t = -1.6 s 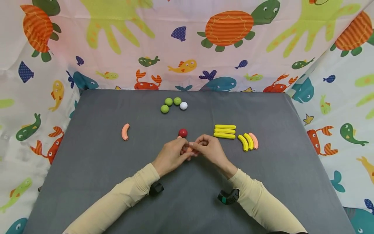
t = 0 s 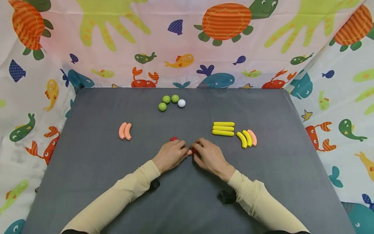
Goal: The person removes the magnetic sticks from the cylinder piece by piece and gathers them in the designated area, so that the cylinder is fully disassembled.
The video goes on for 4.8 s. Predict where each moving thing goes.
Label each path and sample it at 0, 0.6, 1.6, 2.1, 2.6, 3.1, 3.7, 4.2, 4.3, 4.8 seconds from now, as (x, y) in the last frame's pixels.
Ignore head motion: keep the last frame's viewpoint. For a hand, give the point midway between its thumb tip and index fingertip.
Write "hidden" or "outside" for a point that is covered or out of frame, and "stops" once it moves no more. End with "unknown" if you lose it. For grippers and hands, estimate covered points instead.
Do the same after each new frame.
pink curved magnetic stick: (189, 152) (189, 153) (186, 151) (184, 151) (189, 151) hidden hidden (196, 144) (196, 147) (196, 142)
red magnetic ball: (174, 140) (175, 140) (176, 142) (176, 142) (184, 149) (182, 148) (181, 129) (180, 115) stops
left hand: (188, 153) (190, 153) (175, 112) (178, 129) (188, 149) (185, 146) (184, 117) (190, 142) (194, 143) (194, 143)
right hand: (192, 150) (196, 151) (199, 146) (190, 150) (192, 151) (192, 150) (195, 153) (193, 154) (195, 155) (202, 153)

